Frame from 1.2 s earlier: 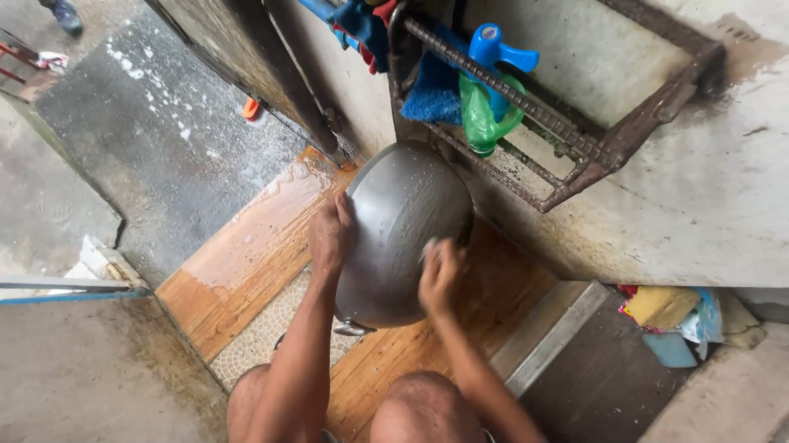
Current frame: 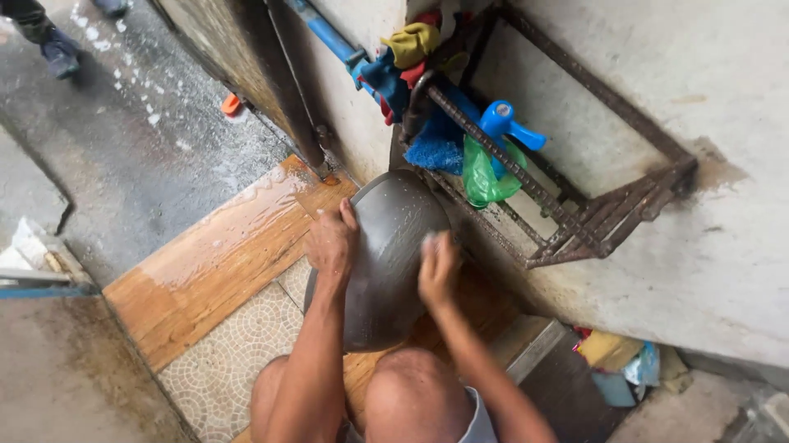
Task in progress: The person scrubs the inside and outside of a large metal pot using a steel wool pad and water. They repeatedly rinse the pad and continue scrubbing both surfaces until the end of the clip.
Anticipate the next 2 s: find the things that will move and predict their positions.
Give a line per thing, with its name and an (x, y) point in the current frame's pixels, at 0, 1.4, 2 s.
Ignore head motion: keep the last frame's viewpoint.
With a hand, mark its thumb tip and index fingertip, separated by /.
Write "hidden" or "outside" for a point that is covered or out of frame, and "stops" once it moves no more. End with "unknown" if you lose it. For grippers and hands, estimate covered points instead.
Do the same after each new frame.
large metal pot: (382, 261) (390, 276) (397, 273)
steel wool pad: (429, 242) (447, 249) (464, 240)
left hand: (345, 203)/(352, 226) (340, 263)/(336, 282) (345, 239)/(346, 264)
right hand: (429, 239)/(429, 244) (448, 241)/(444, 245) (462, 231)/(470, 232)

